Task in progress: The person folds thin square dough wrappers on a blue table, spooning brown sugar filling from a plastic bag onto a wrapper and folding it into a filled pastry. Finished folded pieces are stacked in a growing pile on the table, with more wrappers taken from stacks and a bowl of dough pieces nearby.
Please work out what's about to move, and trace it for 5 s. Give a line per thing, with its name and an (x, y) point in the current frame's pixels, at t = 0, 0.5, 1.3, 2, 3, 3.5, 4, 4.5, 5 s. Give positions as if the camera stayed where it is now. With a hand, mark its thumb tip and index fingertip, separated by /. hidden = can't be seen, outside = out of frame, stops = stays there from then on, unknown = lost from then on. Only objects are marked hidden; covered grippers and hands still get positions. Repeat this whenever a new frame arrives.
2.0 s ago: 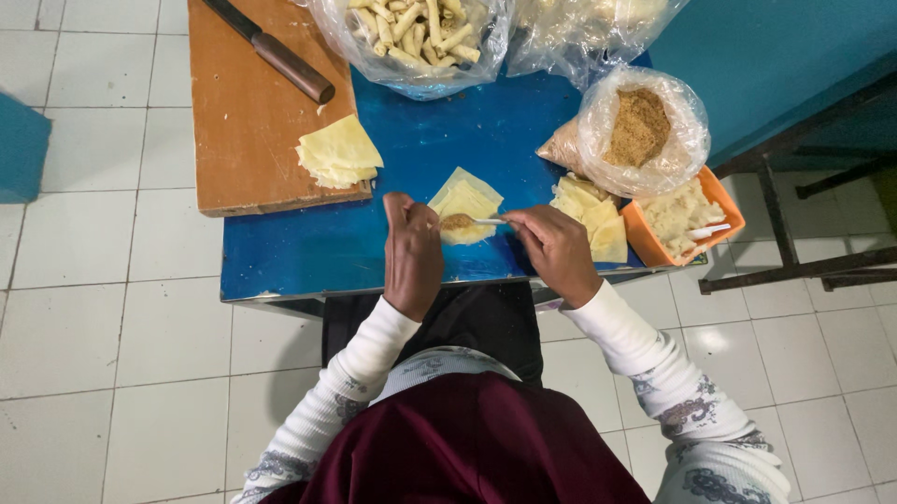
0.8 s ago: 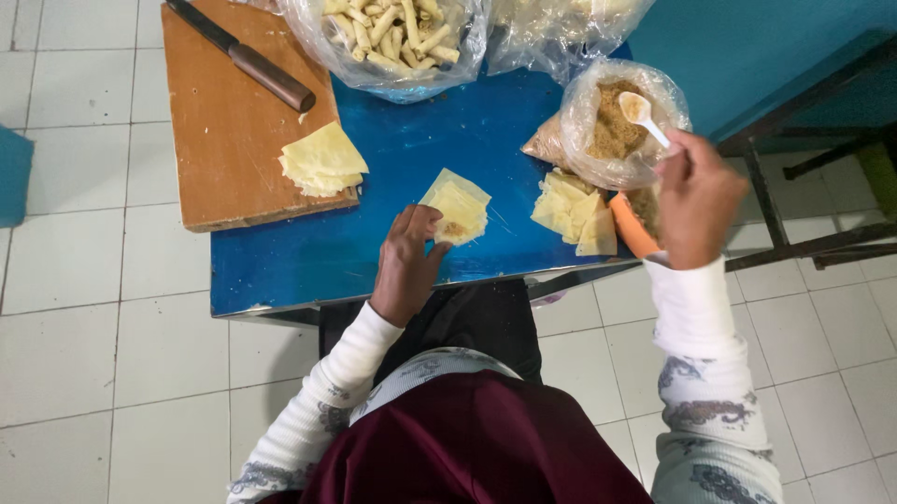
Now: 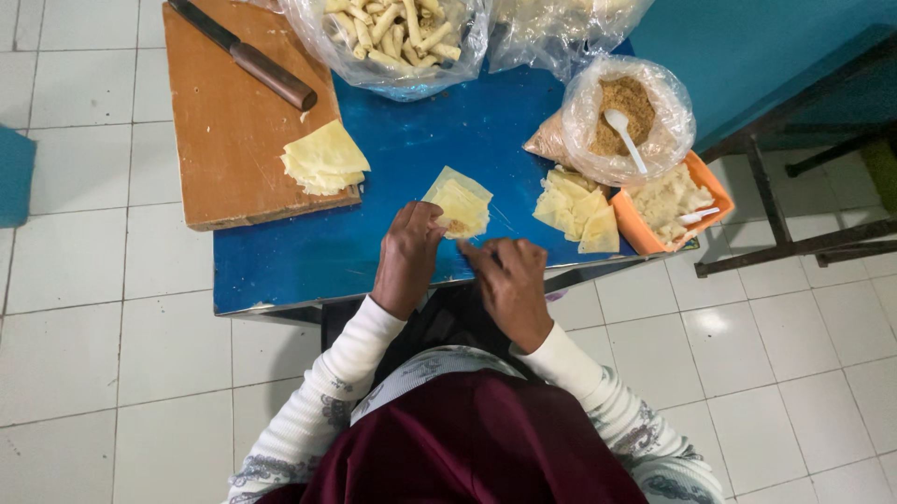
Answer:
thin dough wrapper: (460, 213) (459, 214) (456, 218) (451, 219) (451, 216) (453, 216) (452, 213) (448, 197) (445, 142)
left hand: (440, 228)/(437, 213) (440, 230)/(441, 216) (446, 235)/(448, 225) (433, 229)/(447, 220) (445, 220)/(439, 223) (449, 217)/(441, 218) (444, 238)/(439, 218) (441, 257)/(444, 226) (432, 258)/(445, 224)
right hand: (474, 265)/(461, 247) (483, 228)/(489, 220) (467, 217)/(468, 213) (460, 230)/(457, 216) (455, 228)/(460, 216) (455, 218)/(458, 209) (469, 229)/(457, 208) (478, 191)/(440, 157) (441, 134)/(429, 104)

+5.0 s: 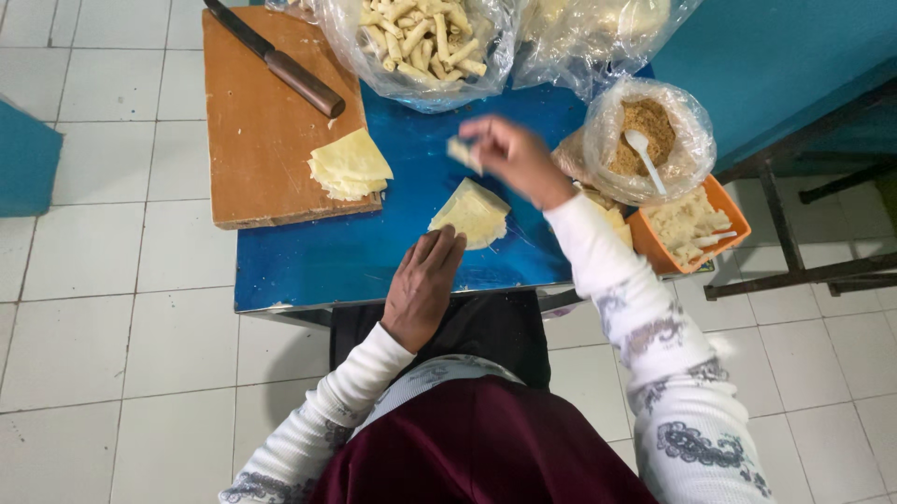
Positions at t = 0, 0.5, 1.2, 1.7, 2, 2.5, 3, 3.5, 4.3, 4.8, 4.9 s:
white plastic spoon: (645, 157) (645, 157) (633, 157) (644, 165) (632, 174) (639, 173) (491, 226) (517, 221) (669, 154) stops
left hand: (446, 267)/(459, 234) (446, 268)/(461, 245) (447, 245)/(431, 242) (449, 242)/(440, 239) (448, 242)/(440, 234) (450, 239)/(436, 205) (442, 235)/(427, 198) (455, 232)/(443, 191) (470, 255)/(470, 219) (479, 253)/(479, 216) (478, 256)/(476, 214)
right hand: (461, 146)/(451, 116) (660, 133)/(665, 137) (651, 175)/(655, 167) (672, 187)/(673, 182) (664, 197)/(666, 184) (677, 204)/(675, 194) (533, 233)/(528, 226) (562, 226)/(560, 221) (496, 229)/(507, 220) (497, 225)/(495, 210) (494, 232)/(489, 215)

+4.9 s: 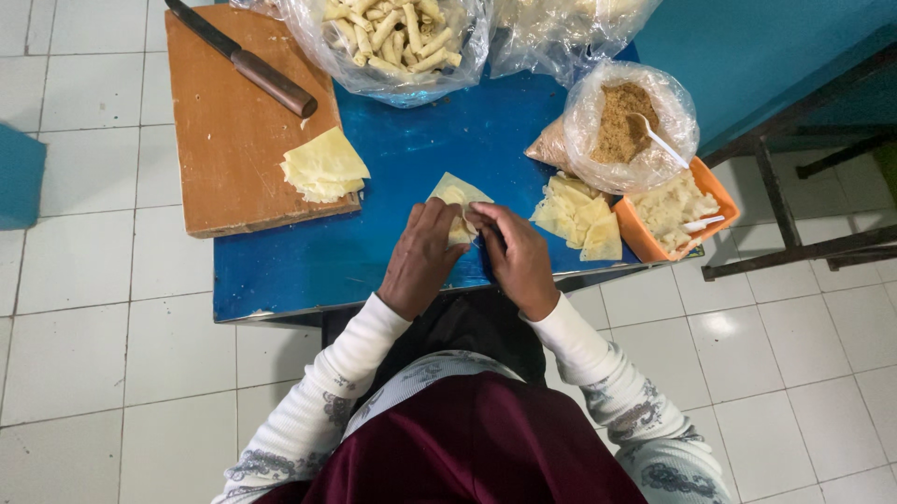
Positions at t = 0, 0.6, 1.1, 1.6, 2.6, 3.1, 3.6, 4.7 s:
thin dough wrapper: (464, 221) (458, 214) (456, 214) (455, 212) (451, 207) (447, 185) (453, 183) hidden
thin dough wrapper: hidden hidden hidden hidden hidden (455, 213) (455, 213) (495, 213)
left hand: (466, 250)/(462, 208) (455, 238)/(453, 222) (446, 217)/(445, 215) (452, 217)/(444, 212) (446, 210)/(442, 198) (449, 248)/(447, 219) (447, 245)/(448, 217) (470, 211)/(459, 208)
right hand: (481, 225)/(475, 208) (468, 207)/(469, 201) (467, 230)/(460, 214) (461, 224)/(463, 211) (464, 219)/(459, 204) (475, 185)/(447, 153) (458, 185)/(441, 152) (663, 150)/(666, 146)

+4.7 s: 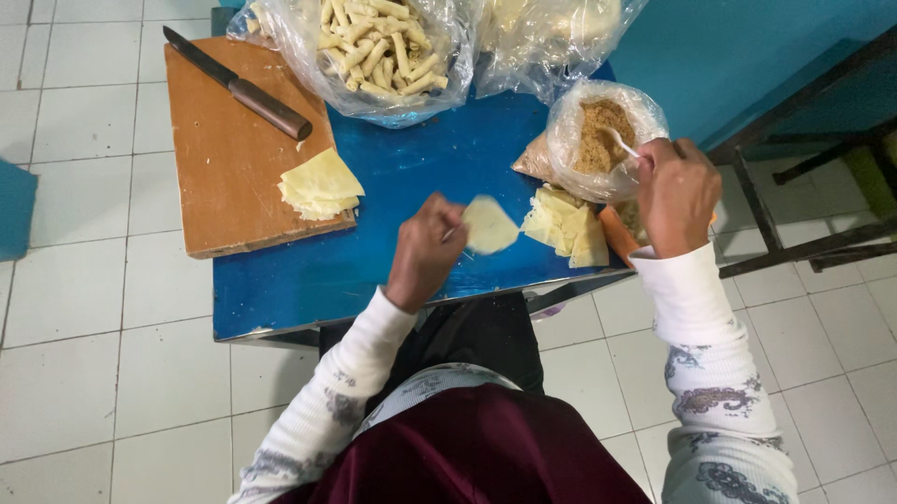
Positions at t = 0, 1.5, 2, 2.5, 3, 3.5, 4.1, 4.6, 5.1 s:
white plastic spoon: (625, 147) (474, 247) (505, 235) (628, 146) stops
thin dough wrapper: (486, 225) (454, 248) (460, 248) (462, 242) (456, 241) (454, 240) (454, 233) stops
left hand: (462, 225)/(451, 222) (430, 256)/(417, 231) (449, 254)/(435, 227) (449, 265)/(445, 245) (449, 265)/(451, 250) (443, 244)/(446, 244) (446, 248)/(443, 246) (452, 243)/(443, 240) (443, 247)/(445, 232)
right hand: (643, 161)/(645, 157) (503, 251)/(501, 244) (546, 243)/(540, 235) (615, 196)/(613, 163) (468, 273)/(468, 240) (466, 245)/(465, 235) (456, 259)/(463, 246) (457, 250)/(461, 233) (461, 244)/(463, 228)

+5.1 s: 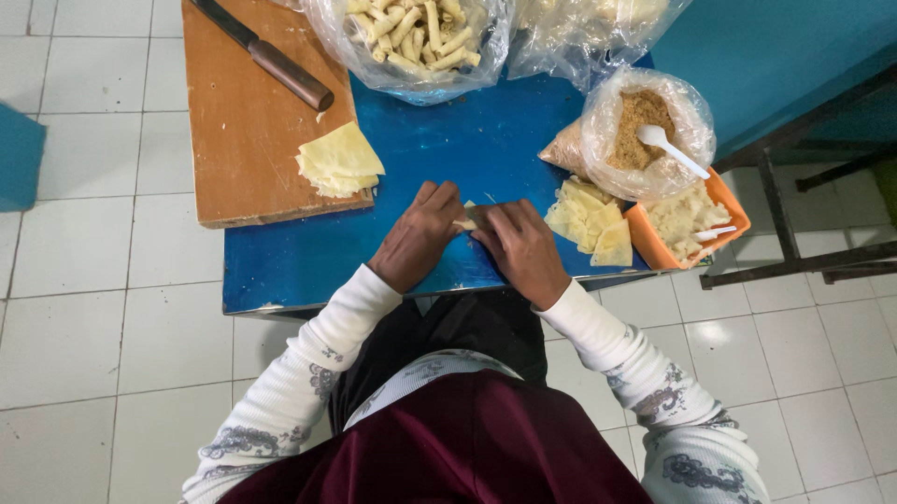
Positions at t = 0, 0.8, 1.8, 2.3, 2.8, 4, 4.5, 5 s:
thin dough wrapper: (465, 220) (461, 204) (435, 22) hidden hidden hidden hidden hidden
stack of dough wrappers: (339, 161) (339, 161) (345, 159) (412, 188) (432, 204) (431, 219) stops
thin dough wrapper: hidden hidden hidden hidden (457, 168) (467, 148) stops
thin dough wrapper: hidden hidden hidden hidden hidden (431, 196) (460, 190) (477, 191)
left hand: (458, 233)/(462, 218) (443, 203)/(444, 186) (327, 150)/(308, 140) (409, 177)/(398, 166) (423, 192)/(417, 185) (434, 210)/(421, 197) (426, 205)/(421, 191) (421, 203)/(418, 195)
right hand: (477, 231)/(480, 215) (493, 224)/(477, 192) (429, 39)/(427, 8) (424, 177)/(427, 169) (481, 153)/(475, 153) (446, 206)/(450, 201) (478, 184)/(472, 187) (496, 172)/(487, 169)

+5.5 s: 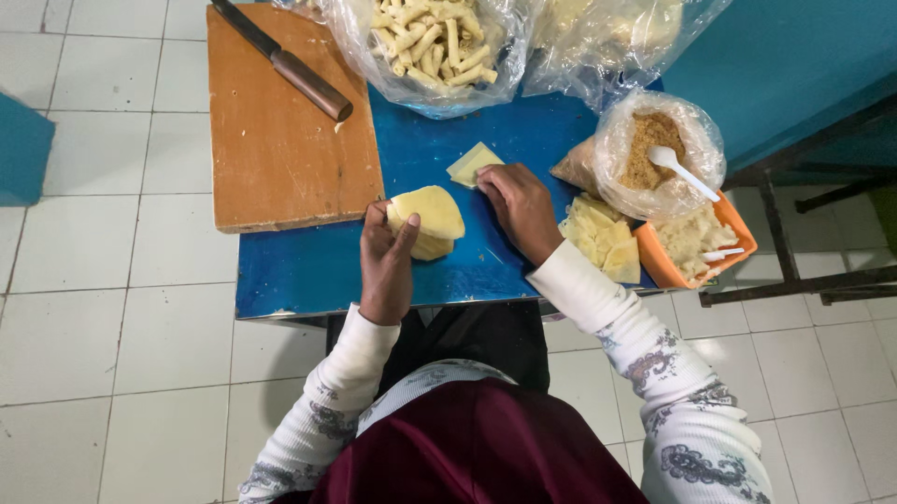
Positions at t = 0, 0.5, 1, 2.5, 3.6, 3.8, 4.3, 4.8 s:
stack of dough wrappers: (426, 221) (434, 222) (440, 226) (438, 225) (442, 227) (442, 230) (442, 232) (434, 236)
thin dough wrapper: hidden (440, 199) (477, 194) (483, 174) stops
thin dough wrapper: hidden hidden hidden (472, 203) (481, 184) stops
thin dough wrapper: hidden hidden hidden hidden (448, 209) (445, 207) (453, 211) (481, 222)
left hand: (414, 216)/(406, 206) (436, 218)/(431, 202) (432, 223)/(435, 211) (436, 229)/(432, 208) (441, 222)/(440, 205) (442, 222)/(441, 210) (461, 224)/(447, 209) (434, 227)/(438, 205)
right hand: (479, 184)/(483, 180) (451, 232)/(457, 211) (491, 188)/(488, 185) (495, 197)/(488, 195) (452, 230)/(461, 207) (464, 216)/(462, 209) (473, 220)/(465, 222) (499, 201)/(493, 199)

